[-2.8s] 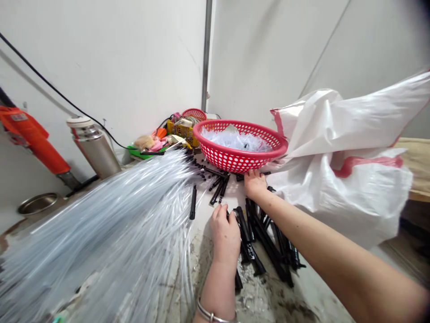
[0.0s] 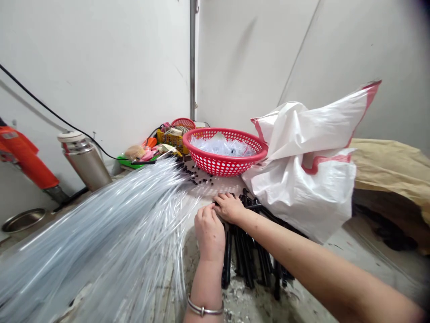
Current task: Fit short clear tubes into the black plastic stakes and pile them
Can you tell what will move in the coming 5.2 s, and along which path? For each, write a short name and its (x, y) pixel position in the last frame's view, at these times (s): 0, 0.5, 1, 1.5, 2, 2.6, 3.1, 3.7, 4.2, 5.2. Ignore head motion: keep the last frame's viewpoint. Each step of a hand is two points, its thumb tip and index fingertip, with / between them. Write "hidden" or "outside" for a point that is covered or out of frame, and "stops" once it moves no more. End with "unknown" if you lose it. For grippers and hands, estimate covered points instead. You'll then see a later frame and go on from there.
bunch of black plastic stakes: (254, 247) (256, 246) (263, 255) (259, 246) stops
handful of short clear tubes: hidden hidden hidden hidden hidden hidden hidden hidden (227, 170) (237, 166)
left hand: (212, 211)/(216, 205) (219, 214)/(221, 210) (235, 223)/(235, 216) (233, 217)/(236, 216) (220, 199)/(211, 186) (214, 178)/(206, 178) (215, 179)/(207, 177) (215, 180)/(209, 178) (216, 179)/(209, 177) (218, 175)/(211, 169)
right hand: (214, 206)/(212, 200) (242, 185)/(240, 186) (240, 209)/(239, 208) (231, 166)/(231, 164) (240, 183)/(239, 180) (243, 198)/(240, 190) (216, 184)/(220, 162) (217, 186)/(217, 165) (218, 179)/(219, 169) (228, 159)/(232, 155)

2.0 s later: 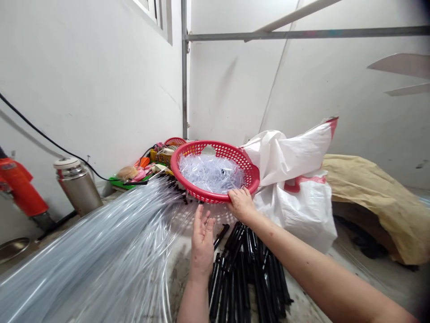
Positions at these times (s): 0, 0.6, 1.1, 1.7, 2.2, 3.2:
handful of short clear tubes: hidden hidden hidden hidden (218, 188) (227, 185)
left hand: (209, 219)/(201, 207) (205, 198)/(197, 198) (205, 199)/(198, 198) (206, 200)/(200, 198) (206, 199)/(200, 198) (208, 196)/(201, 190)
right hand: (229, 201)/(229, 199) (232, 216)/(230, 209) (208, 204)/(211, 181) (208, 204)/(208, 184) (210, 198)/(211, 188) (218, 179)/(222, 174)

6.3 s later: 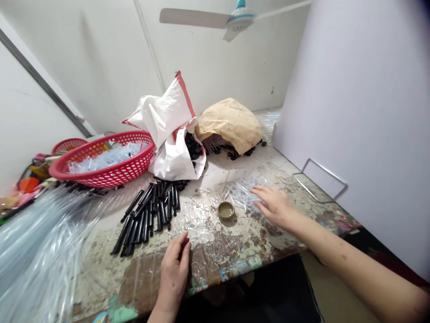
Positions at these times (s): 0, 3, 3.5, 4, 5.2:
handful of short clear tubes: (247, 195) (255, 198) stops
black plastic stake: hidden (140, 206) (199, 239) (198, 251) (190, 256)
short clear tube: hidden hidden hidden (231, 212) (210, 232)
left hand: (188, 245)/(187, 235) (132, 219)/(136, 211) (189, 258)/(196, 243) (204, 254)/(202, 235) (195, 247)/(202, 240)

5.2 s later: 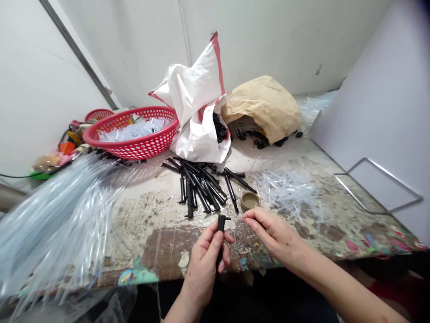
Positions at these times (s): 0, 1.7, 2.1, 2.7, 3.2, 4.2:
black plastic stake: (220, 240) hidden hidden (147, 231) stops
black plastic stake: hidden (205, 203) (210, 200) (218, 220) (217, 237) (216, 240)
right hand: (247, 221)/(243, 226) (215, 215)/(211, 210) (216, 203)/(212, 205) (221, 220)/(215, 214) (265, 193)/(272, 195) (257, 197)/(256, 204)

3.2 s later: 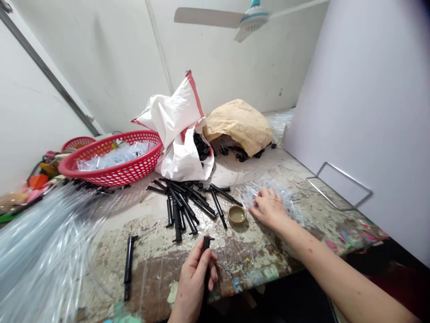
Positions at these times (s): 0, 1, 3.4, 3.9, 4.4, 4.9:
black plastic stake: (206, 260) (205, 264) (133, 250) (114, 261) stops
black plastic stake: hidden hidden (187, 224) (198, 242) (205, 255) (207, 255)
short clear tube: hidden (236, 211) (151, 245) hidden hidden hidden
left hand: (210, 249)/(208, 235) (209, 251)/(210, 241) (135, 246)/(134, 240) (196, 245)/(196, 227) (207, 245)/(208, 234) (207, 245)/(206, 230)
right hand: (251, 206)/(257, 207) (243, 211)/(243, 218) (192, 239)/(187, 233) (202, 236)/(196, 241) (238, 193)/(238, 195) (247, 192)/(244, 194)

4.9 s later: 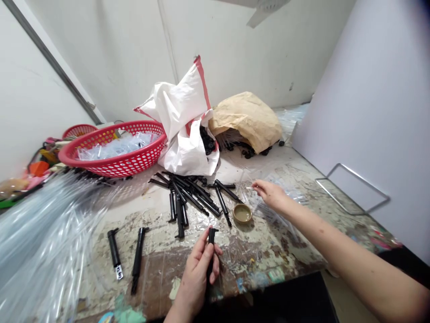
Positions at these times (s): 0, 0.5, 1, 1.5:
black plastic stake: (210, 253) (211, 255) (205, 256) (201, 259)
short clear tube: (249, 187) (243, 209) (224, 228) (216, 231)
left hand: (212, 243)/(210, 227) (213, 245)/(211, 232) (204, 244)/(209, 239) (201, 244)/(209, 239)
right hand: (253, 189)/(250, 191) (248, 207)/(247, 215) (229, 229)/(227, 233) (223, 230)/(222, 233)

